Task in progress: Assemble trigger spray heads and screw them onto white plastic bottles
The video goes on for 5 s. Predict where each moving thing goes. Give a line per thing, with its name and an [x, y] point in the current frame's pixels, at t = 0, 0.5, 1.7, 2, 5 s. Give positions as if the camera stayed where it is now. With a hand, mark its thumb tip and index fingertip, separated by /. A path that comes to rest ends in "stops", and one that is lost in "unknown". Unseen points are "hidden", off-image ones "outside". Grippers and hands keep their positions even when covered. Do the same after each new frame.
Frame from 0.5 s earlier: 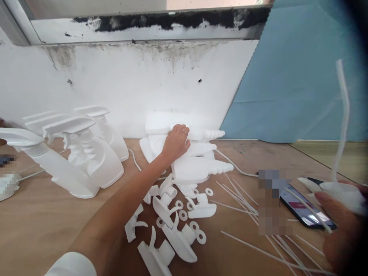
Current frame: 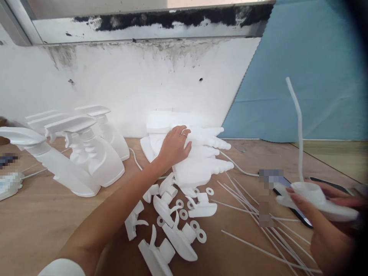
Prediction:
thin metal screwdriver: hidden [256, 234] [209, 234] [256, 231] hidden
white trigger spray head: hidden [224, 240] [182, 237] [171, 218] [174, 229]
thin white dip tube: hidden [210, 172] [237, 274] [255, 246] hidden
left hand: [190, 143]/[192, 135] [199, 273]/[203, 258] [183, 244]/[167, 226] [169, 217]/[159, 195] [174, 221]/[174, 219]

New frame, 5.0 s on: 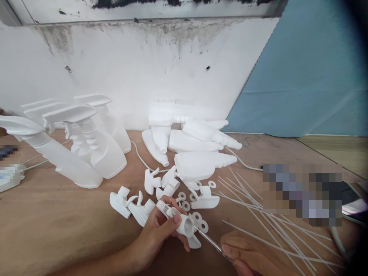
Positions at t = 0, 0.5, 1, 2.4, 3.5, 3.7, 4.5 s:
white trigger spray head: [178, 221] [175, 227] [179, 232] [176, 220] [176, 230] [175, 226] [167, 195]
left hand: [179, 213]/[178, 211] [179, 217]/[176, 216] [185, 223]/[178, 221] [172, 202]/[180, 212] [172, 203]/[188, 228] [170, 202]/[185, 216] [162, 219]/[180, 200]

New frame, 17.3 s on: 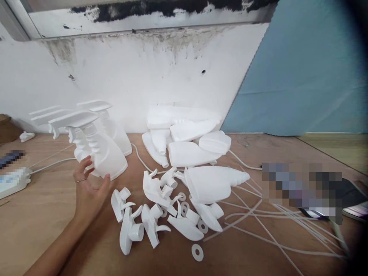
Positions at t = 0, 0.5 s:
left hand: [111, 173]/[91, 157] [115, 173]/[104, 164]

